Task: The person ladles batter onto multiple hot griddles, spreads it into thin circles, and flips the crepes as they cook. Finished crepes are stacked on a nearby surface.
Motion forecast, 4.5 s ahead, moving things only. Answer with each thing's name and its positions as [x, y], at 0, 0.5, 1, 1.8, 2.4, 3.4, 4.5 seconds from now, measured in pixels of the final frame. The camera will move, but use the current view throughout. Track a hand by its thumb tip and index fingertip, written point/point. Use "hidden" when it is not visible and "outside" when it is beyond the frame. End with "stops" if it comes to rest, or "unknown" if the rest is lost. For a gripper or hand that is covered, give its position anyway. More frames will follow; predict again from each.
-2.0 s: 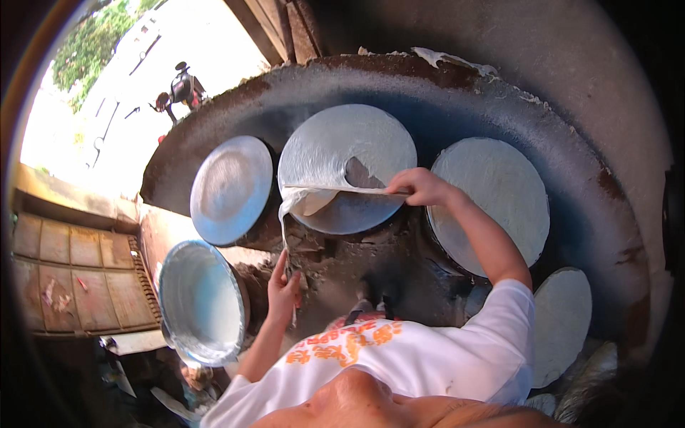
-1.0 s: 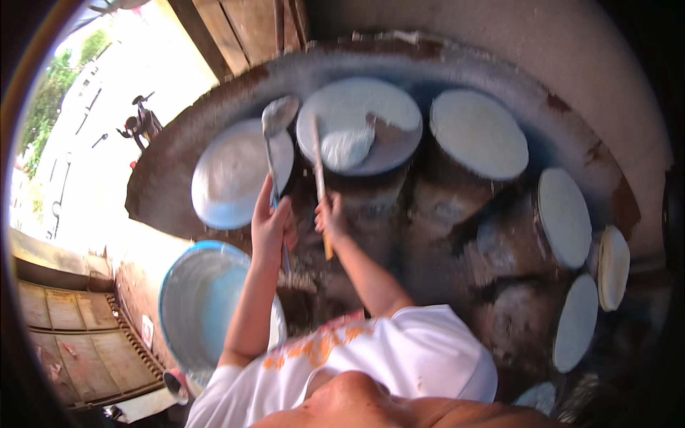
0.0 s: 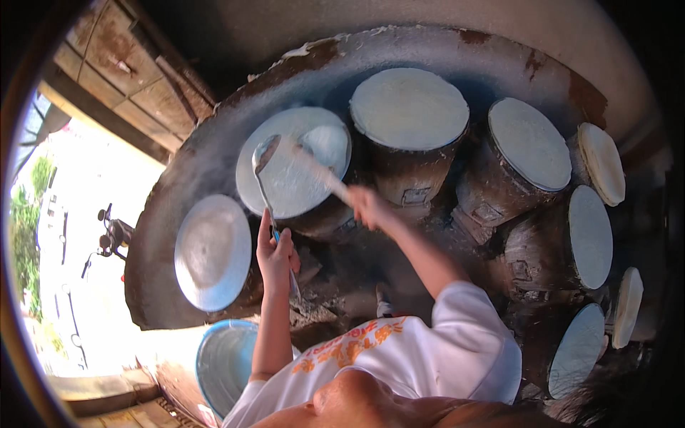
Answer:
metal ladle: [268, 205] [298, 164] [286, 145] [223, 196] [222, 236] [194, 264] [186, 293]
long wooden spatula: [334, 184] [362, 158] [345, 157] [306, 199] [262, 234] [233, 231] [208, 246]
left hand: [289, 231]/[270, 211] [311, 190]/[295, 170] [290, 151]/[286, 141] [213, 202]/[217, 219] [224, 245]/[225, 238] [204, 267]/[191, 259] [206, 296]/[193, 301]
right hand: [357, 194]/[352, 186] [380, 175]/[376, 163] [365, 166]/[361, 163] [327, 213]/[325, 203] [273, 252]/[267, 238] [253, 246]/[244, 239] [235, 237]/[228, 241]

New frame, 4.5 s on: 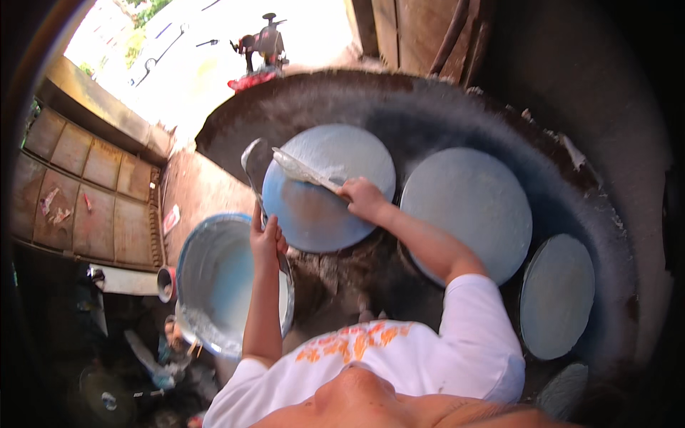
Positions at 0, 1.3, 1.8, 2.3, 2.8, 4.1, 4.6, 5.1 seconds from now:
metal ladle: [260, 201] [272, 247] [234, 257] [204, 264] [223, 262] [340, 215] [334, 227] [286, 271]
long wooden spatula: [321, 180] [355, 205] [333, 248] [311, 251] [351, 257] [396, 238] [383, 264] [380, 282]
left hand: [274, 227]/[258, 211] [287, 270]/[272, 253] [254, 297]/[236, 276] [219, 294]/[207, 263] [236, 296]/[226, 265] [331, 218]/[333, 208] [336, 220]/[327, 236] [280, 290]/[284, 291]
right hand: [351, 202]/[342, 197] [372, 217]/[365, 213] [349, 282]/[345, 268] [306, 266]/[313, 260] [354, 279]/[358, 268] [410, 264]/[410, 253] [385, 287]/[383, 276] [392, 302]/[389, 290]

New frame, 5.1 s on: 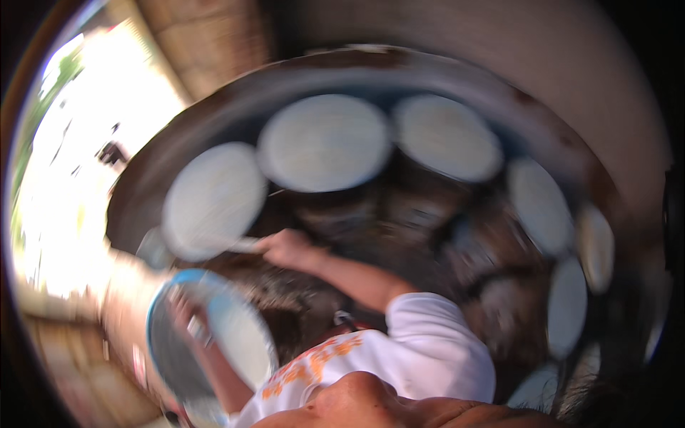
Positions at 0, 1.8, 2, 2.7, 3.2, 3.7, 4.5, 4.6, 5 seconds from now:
long wooden spatula: [248, 245] [475, 119] [469, 102] [552, 163] [561, 193] [575, 197] [621, 221] [611, 239] [603, 228]
thin round crepe: [447, 137] [435, 96] [448, 77] [506, 160] [521, 184] [532, 166] [590, 192] [588, 210] [576, 211]
thin round crepe: [539, 205] [539, 205] [539, 205] [539, 205] [559, 190] [574, 178] [619, 204] [616, 216] hidden
left hand: [184, 307]/[185, 305] [395, 83]/[394, 80] [412, 62]/[412, 58] [486, 190]/[489, 186] [505, 208]/[509, 205] [532, 145]/[532, 140] [629, 188]/[633, 187] [626, 204]/[630, 203] [552, 181]/[554, 175]
right hand: [271, 251]/[262, 246] [489, 162]/[486, 161] [475, 144]/[476, 146] [530, 192]/[532, 195] [541, 219]/[542, 226] [554, 223]/[556, 228] [594, 221]/[594, 225] [592, 238]/[592, 242] [583, 245]/[584, 247]

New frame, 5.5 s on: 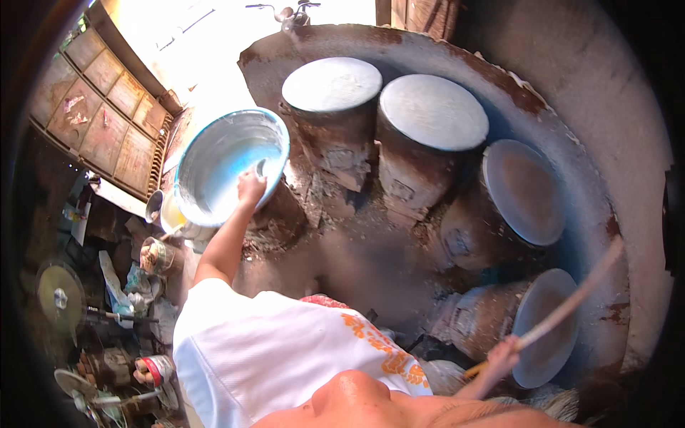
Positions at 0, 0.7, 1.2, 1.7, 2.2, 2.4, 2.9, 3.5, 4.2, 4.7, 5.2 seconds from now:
metal ladle: [258, 174] [253, 176] [274, 174] [271, 162] [279, 165] [264, 145] [174, 49] [244, 98] [546, 178] [557, 205] [548, 171]
long wooden spatula: [551, 319] [292, 140] [284, 168] [283, 178] [279, 177] [276, 159] [226, 63] [277, 142] [476, 272] [524, 248] [548, 243]
left hand: [263, 181]/[254, 175] [255, 178]/[255, 175] [277, 180]/[274, 177] [266, 171]/[266, 165] [279, 166]/[281, 164] [263, 150]/[256, 160] [169, 59]/[167, 74] [239, 104]/[227, 113] [539, 167]/[528, 167] [554, 199]/[545, 197] [549, 168]/[539, 166]
right hand: [512, 337]/[507, 340] [291, 152]/[295, 153] [291, 183]/[293, 177] [281, 182]/[286, 176] [281, 186]/[284, 177] [281, 179]/[285, 169] [230, 76]/[238, 65] [278, 162]/[279, 155] [446, 281]/[465, 280] [501, 246]/[515, 250] [514, 256]/[527, 251]

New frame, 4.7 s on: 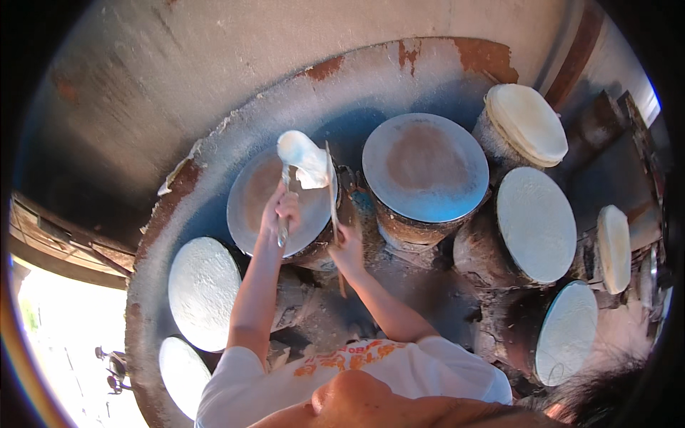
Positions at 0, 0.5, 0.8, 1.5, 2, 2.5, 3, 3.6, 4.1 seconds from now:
metal ladle: [286, 180] [252, 182] [258, 183] [237, 227] [229, 238] [242, 247] [237, 272] [266, 275] [269, 256]
long wooden spatula: [334, 214] [328, 183] [321, 178] [309, 167] [278, 186] [269, 201] [277, 203] [289, 201] [305, 196]
left hand: [280, 184]/[278, 198] [249, 180]/[248, 194] [253, 185]/[253, 197] [233, 233]/[236, 245] [238, 260]/[254, 275] [248, 265]/[262, 277] [244, 285]/[258, 297] [277, 286]/[266, 278] [278, 272]/[272, 260]
right hand: [333, 243]/[336, 225] [343, 226]/[336, 210] [331, 207]/[327, 196] [338, 196]/[329, 186] [317, 185]/[304, 186] [305, 197]/[294, 200] [322, 179]/[308, 184] [325, 176]/[311, 182] [360, 183]/[349, 184]

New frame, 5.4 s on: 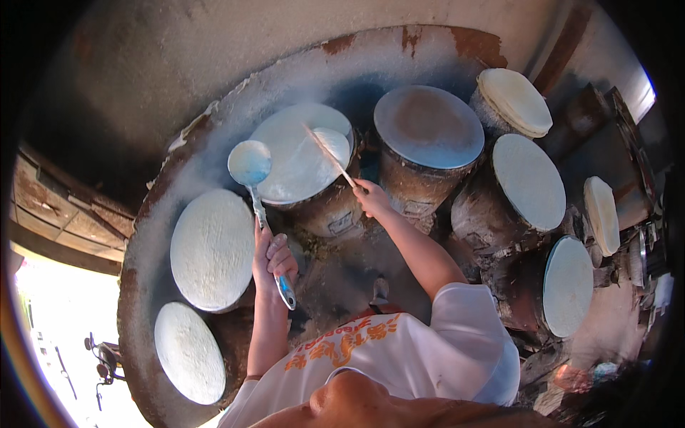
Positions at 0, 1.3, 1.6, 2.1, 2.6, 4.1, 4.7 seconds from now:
metal ladle: [260, 212] [279, 165] [275, 167] [358, 53] [428, 112] [349, 104] [361, 125]
long wooden spatula: [337, 164] [338, 190] [315, 158] [387, 211] [448, 152] [414, 92] [412, 84]
left hand: [261, 230]/[265, 228] [280, 164]/[282, 174] [266, 167]/[264, 183] [347, 52]/[337, 71] [418, 113]/[417, 116] [356, 118]/[349, 105] [373, 137]/[356, 121]
right hand: [354, 188]/[354, 180] [345, 200]/[343, 197] [326, 171]/[322, 159] [420, 232]/[415, 220] [437, 171]/[444, 162] [431, 126]/[423, 115] [437, 104]/[428, 98]

